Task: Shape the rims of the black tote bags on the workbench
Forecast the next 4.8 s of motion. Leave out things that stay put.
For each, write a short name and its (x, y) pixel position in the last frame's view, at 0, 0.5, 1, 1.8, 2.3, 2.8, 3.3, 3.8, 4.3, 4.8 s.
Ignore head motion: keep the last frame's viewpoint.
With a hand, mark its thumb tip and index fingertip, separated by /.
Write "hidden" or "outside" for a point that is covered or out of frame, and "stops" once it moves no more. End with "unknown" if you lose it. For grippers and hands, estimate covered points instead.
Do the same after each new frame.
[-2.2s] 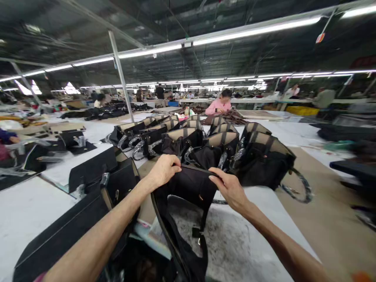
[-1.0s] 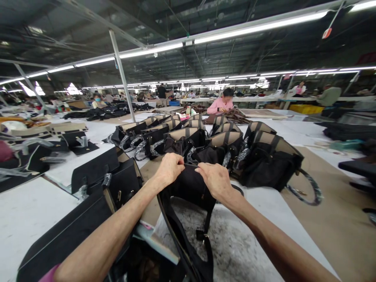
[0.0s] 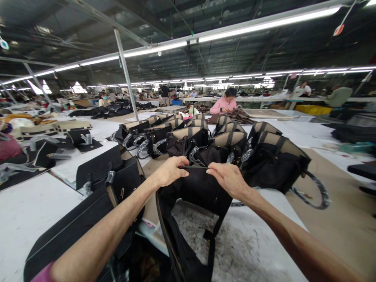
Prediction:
black tote bag: (191, 218) (191, 218) (191, 217) (194, 219) (198, 217) (201, 222) (215, 233) (204, 232) (200, 233) (201, 234)
left hand: (187, 175)/(191, 167) (185, 172)/(190, 172) (186, 174)/(189, 170) (185, 172)/(184, 165) (189, 223)/(166, 186) (146, 236)/(142, 196) (159, 206)/(165, 202) (156, 196)/(161, 193) (149, 211)/(159, 193) (150, 196)/(156, 194)
right hand: (208, 170)/(212, 175) (209, 170)/(212, 176) (203, 167)/(205, 173) (190, 166)/(191, 171) (179, 169)/(176, 169) (191, 162)/(196, 167) (214, 170)/(222, 176) (212, 173)/(219, 180) stops

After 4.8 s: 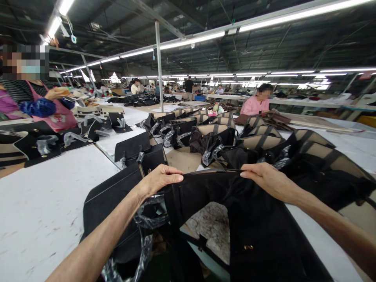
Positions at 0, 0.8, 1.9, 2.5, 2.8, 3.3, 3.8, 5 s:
black tote bag: (229, 225) (231, 221) (232, 220) (226, 220) (224, 221) (222, 224) (220, 224) (221, 232)
left hand: (184, 179)/(186, 179) (194, 177)/(193, 177) (222, 169)/(217, 172) (221, 168)/(217, 172) (213, 169)/(212, 172) (186, 182)/(188, 186) (187, 185)/(185, 184) (189, 191)/(190, 192)
right hand: (242, 173)/(248, 181) (243, 171)/(250, 180) (239, 176)/(245, 176) (228, 169)/(232, 173) (223, 167)/(228, 172) (216, 167)/(221, 171) (214, 166)/(222, 174) (191, 181)/(198, 185)

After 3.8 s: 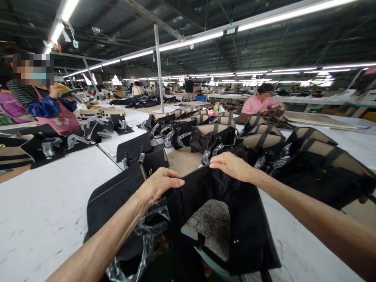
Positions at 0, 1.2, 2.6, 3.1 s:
left hand: (186, 183)/(185, 182) (188, 189)/(189, 190) (183, 179)/(185, 187) (182, 178)/(185, 183)
right hand: (212, 164)/(221, 172) (190, 179)/(197, 183) (191, 174)/(195, 179) (203, 166)/(208, 173)

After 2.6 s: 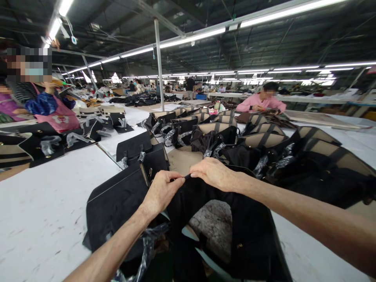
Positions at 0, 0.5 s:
right hand: (193, 174)/(197, 179) (205, 166)/(210, 174)

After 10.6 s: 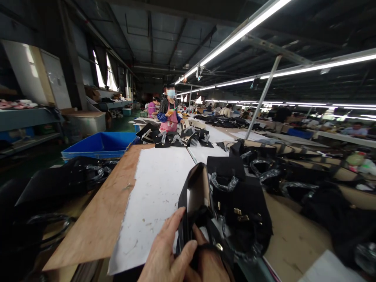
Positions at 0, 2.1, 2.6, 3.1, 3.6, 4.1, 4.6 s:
black tote bag: (199, 219) (176, 222) (185, 217) (179, 216) (177, 215) (182, 217) (181, 217)
left hand: (191, 247)/(183, 210) (159, 258)/(151, 237) (163, 236)/(146, 203) (195, 223)/(189, 229) (160, 196)/(158, 197) (182, 192)/(193, 185) (182, 186)/(178, 188)

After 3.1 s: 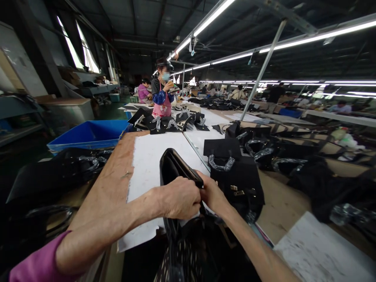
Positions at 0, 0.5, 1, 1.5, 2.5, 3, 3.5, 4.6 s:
black tote bag: (181, 200) (179, 199) (184, 200) (182, 200) (178, 196) (178, 193) (176, 193) (175, 197)
left hand: (198, 205)/(192, 211) (160, 183)/(158, 183) (183, 177)/(194, 170) (182, 171)/(178, 173) (169, 162)/(163, 164) (170, 160)/(164, 162) (170, 160)/(166, 162) (165, 164)/(171, 162)
right hand: (193, 189)/(188, 180) (209, 180)/(200, 168) (204, 183)/(198, 169) (204, 182)/(200, 171) (205, 173)/(202, 171) (204, 168)/(201, 166) (204, 167)/(201, 165) (185, 162)/(188, 167)

